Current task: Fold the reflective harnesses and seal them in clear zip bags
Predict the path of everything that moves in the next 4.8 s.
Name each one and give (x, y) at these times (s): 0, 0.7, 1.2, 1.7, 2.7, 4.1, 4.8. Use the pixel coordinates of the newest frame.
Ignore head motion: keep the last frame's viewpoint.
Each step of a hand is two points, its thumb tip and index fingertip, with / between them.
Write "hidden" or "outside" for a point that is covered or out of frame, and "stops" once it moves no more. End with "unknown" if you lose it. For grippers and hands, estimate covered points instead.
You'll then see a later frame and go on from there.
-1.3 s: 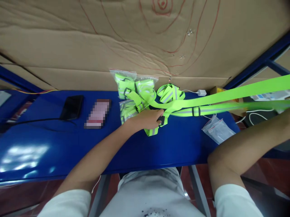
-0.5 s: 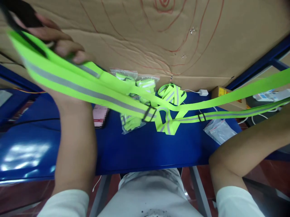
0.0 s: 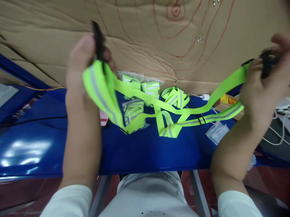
neon yellow reflective harness with black buckle: (168, 115) (162, 113) (159, 111) (176, 102) (172, 106) (174, 108) (175, 107)
left hand: (93, 37)/(110, 44) (166, 91)/(164, 87) (166, 86)/(163, 85) (176, 92)/(168, 62) (179, 105)/(179, 90) (179, 116)/(179, 107) (176, 134)/(177, 131)
right hand: (259, 66)/(274, 35) (183, 90)/(172, 68) (162, 107)/(168, 65) (181, 81)/(178, 85) (176, 83)/(167, 91) (180, 87)/(170, 86) (179, 92)/(174, 89)

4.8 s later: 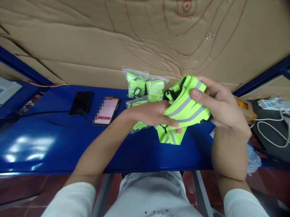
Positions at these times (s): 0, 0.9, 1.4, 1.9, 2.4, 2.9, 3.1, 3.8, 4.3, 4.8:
neon yellow reflective harness with black buckle: (185, 107) (184, 100) (175, 112) (170, 118) (187, 95) (180, 110) (186, 98) (174, 109) (172, 107) (183, 101)
left hand: (186, 135)/(185, 132) (190, 130)/(193, 124) (181, 130)/(193, 132) (176, 125)/(179, 124) (181, 118)/(182, 111) (183, 126)/(180, 122) (189, 130)/(187, 120) (189, 122)/(186, 119) (189, 114)/(186, 112) (185, 122)/(187, 115)
right hand: (191, 91)/(183, 89) (185, 87)/(182, 86) (181, 89)/(178, 87) (162, 111)/(163, 99) (190, 84)/(194, 95) (182, 84)/(182, 86) (194, 78)/(200, 77) (196, 103)/(170, 83) (172, 101)/(169, 82) (187, 87)/(185, 76)

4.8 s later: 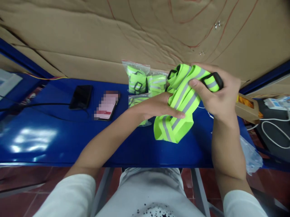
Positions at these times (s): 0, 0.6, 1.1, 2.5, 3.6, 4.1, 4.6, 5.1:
neon yellow reflective harness with black buckle: (185, 96) (196, 85) (216, 67) (183, 96) (174, 100) (177, 92) (184, 91) (180, 94)
left hand: (187, 119)/(189, 111) (191, 115)/(191, 96) (182, 90)/(175, 82) (183, 115)/(182, 107) (182, 110)/(181, 99) (183, 114)/(185, 100) (176, 113)/(177, 110) (175, 115)/(176, 116)
right hand: (190, 81)/(189, 68) (207, 70)/(210, 58) (225, 59)/(234, 43) (188, 80)/(189, 71) (182, 80)/(179, 77) (173, 88)/(177, 67) (186, 88)/(183, 90) (185, 81)/(177, 83)

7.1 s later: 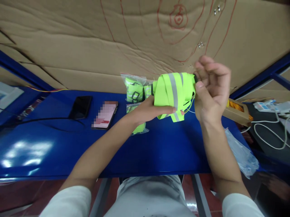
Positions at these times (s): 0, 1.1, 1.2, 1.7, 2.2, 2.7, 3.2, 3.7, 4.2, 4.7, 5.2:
neon yellow reflective harness with black buckle: (174, 95) (176, 104) (176, 99) (172, 115) (164, 133) (167, 121) (166, 125) (165, 130) (164, 135) (166, 130) (166, 127)
left hand: (178, 110)/(177, 104) (181, 119)/(178, 106) (184, 119)/(182, 105) (176, 135)/(176, 126) (169, 148)/(169, 139) (165, 135)/(161, 113) (166, 134)/(159, 129) (159, 128)/(160, 125) (165, 133)/(162, 137) (172, 146)/(172, 136) (169, 143)/(168, 138)
right hand: (202, 83)/(201, 62) (177, 95)/(179, 89) (180, 88)/(182, 86) (175, 101)/(174, 100) (165, 119)/(162, 120) (174, 120)/(177, 109) (169, 122)/(171, 112) (168, 120)/(169, 114) (164, 121)/(165, 118) (169, 121)/(170, 118) (171, 115)/(168, 118)

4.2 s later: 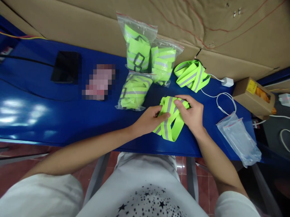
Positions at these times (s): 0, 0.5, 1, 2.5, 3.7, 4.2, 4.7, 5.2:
neon yellow reflective harness with black buckle: (171, 117) (175, 112) (174, 108) (168, 108) (173, 110) (169, 109) (166, 103) (170, 111)
clear zip bag: (240, 139) (240, 139) (240, 139) (240, 139) (240, 139) (240, 139) (257, 115) (191, 104)
left hand: (173, 115)/(167, 119) (180, 131)/(180, 119) (175, 127)/(175, 121) (174, 117)/(159, 118) (176, 128)/(175, 104) (176, 115)/(172, 103) (170, 106)/(170, 101) (175, 116)/(175, 109)
right hand: (174, 100)/(175, 98) (183, 102)/(183, 97) (186, 94)/(179, 98) (173, 117)/(168, 99) (170, 120)/(171, 108) (195, 106)/(191, 96) (240, 128)/(242, 125) (185, 120)/(183, 116)

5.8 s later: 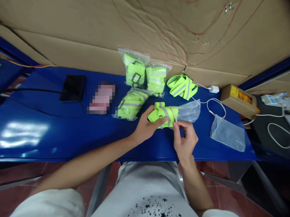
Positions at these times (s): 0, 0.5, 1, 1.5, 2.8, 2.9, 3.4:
neon yellow reflective harness with black buckle: (164, 115) (168, 123) (167, 119) (166, 113) (164, 112) (166, 115) (172, 126)
clear zip bag: (188, 112) (191, 123) (183, 112) (184, 97) (183, 110) (187, 115) (182, 120)
left hand: (168, 118)/(163, 112) (166, 129)/(174, 121) (158, 124)/(173, 116) (164, 112)/(167, 108) (152, 98)/(166, 107) (153, 100)/(166, 108) (170, 133)/(171, 122)
right hand: (174, 125)/(174, 125) (179, 124)/(179, 123) (171, 126)/(169, 124) (171, 126)/(175, 119) (163, 131)/(161, 130) (167, 134)/(165, 135) (171, 134)/(171, 117)

